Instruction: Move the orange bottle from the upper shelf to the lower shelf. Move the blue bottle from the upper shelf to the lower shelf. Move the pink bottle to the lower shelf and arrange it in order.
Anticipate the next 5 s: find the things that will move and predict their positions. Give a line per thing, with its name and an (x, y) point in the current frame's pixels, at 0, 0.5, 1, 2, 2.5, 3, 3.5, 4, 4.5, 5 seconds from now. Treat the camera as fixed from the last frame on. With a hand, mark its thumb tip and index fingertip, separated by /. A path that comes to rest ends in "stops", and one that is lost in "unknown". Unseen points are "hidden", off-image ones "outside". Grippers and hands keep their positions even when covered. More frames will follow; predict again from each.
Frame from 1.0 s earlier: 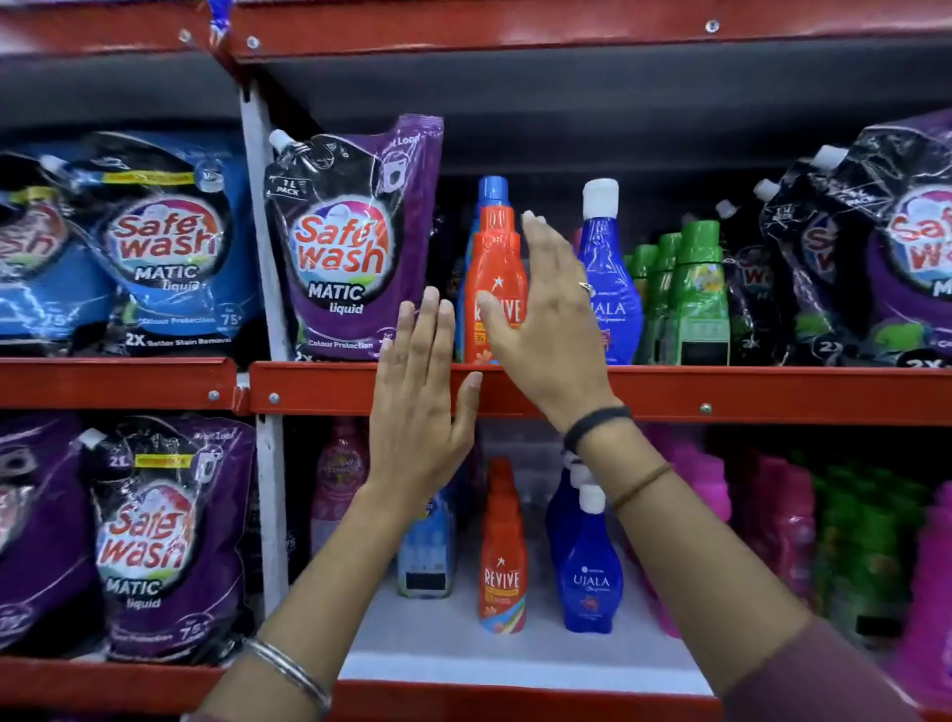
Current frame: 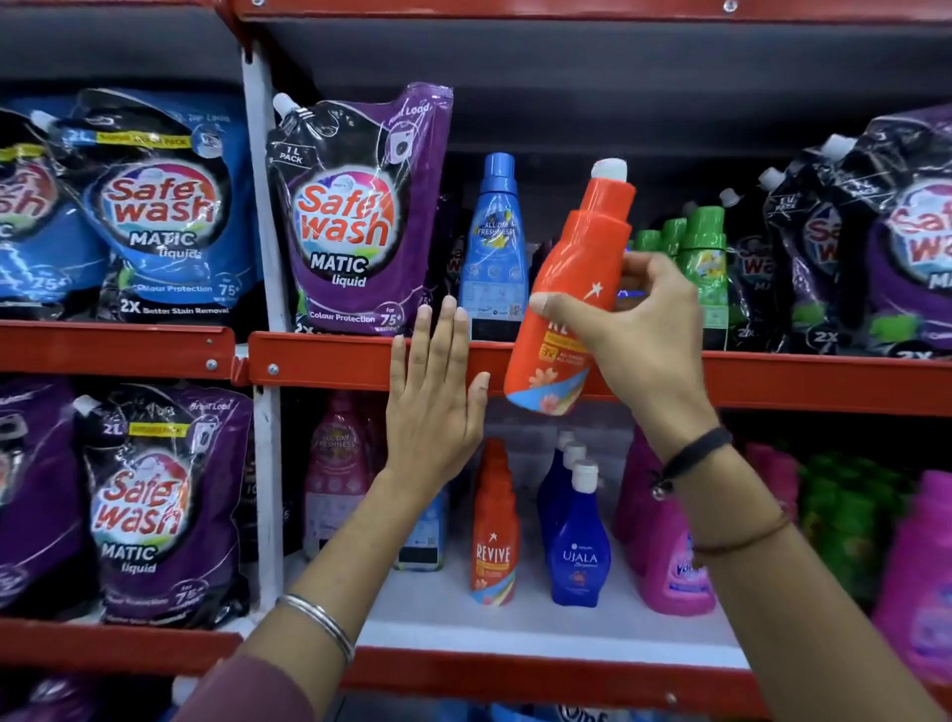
orange Revive bottle: (568, 301) (526, 514) (501, 571) stops
blue Ujala bottle: (610, 246) (610, 246) (610, 246) (610, 246) (618, 259) (720, 278) (647, 497) (594, 567) stops
left hand: (477, 368)/(455, 307) (477, 368)/(456, 309) (477, 367)/(455, 308) (551, 369)/(528, 309) (550, 368)/(525, 310) (548, 369)/(523, 310) (547, 372)/(523, 316) (549, 371)/(523, 313) (548, 371)/(524, 313) (606, 362)/(577, 298)
right hand: (534, 289)/(602, 252) (500, 517)/(547, 476) (473, 579)/(519, 535) (602, 301)/(652, 274) (565, 276)/(645, 248) (653, 281)/(744, 259) (594, 506)/(666, 479) (555, 581)/(616, 548) (556, 576)/(617, 548) (815, 533)/(863, 531)

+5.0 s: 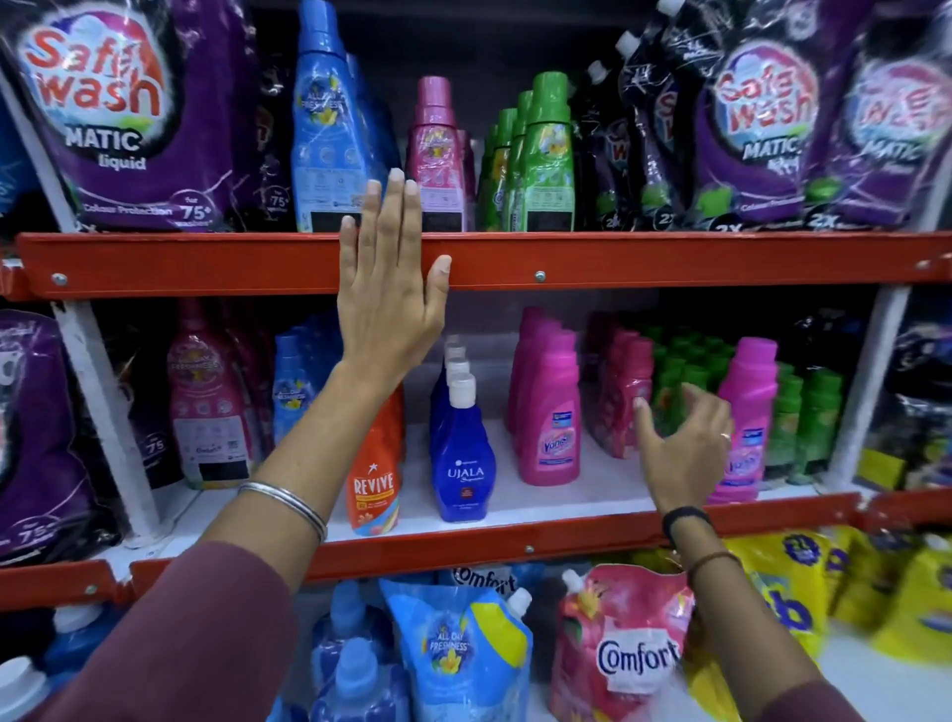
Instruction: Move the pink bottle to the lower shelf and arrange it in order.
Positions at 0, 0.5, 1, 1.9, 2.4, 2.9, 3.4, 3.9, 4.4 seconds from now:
pink Vanish bottle: (744, 421) (737, 422) (663, 406) (564, 431) stops
left hand: (438, 249)/(401, 178) (441, 254)/(408, 189) (441, 255)/(406, 190) (437, 262)/(409, 198) (545, 398)/(523, 350) (546, 442)/(545, 425) (527, 438)/(545, 421) (453, 474)/(460, 436) (423, 454)/(446, 434)
right hand: (644, 399)/(684, 393) (701, 413)/(769, 406) (630, 396)/(696, 390) (532, 419)/(599, 412) (637, 417)/(614, 426) (648, 434)/(593, 439) (645, 436)/(590, 444) (581, 474)/(542, 463) (520, 448)/(484, 450)

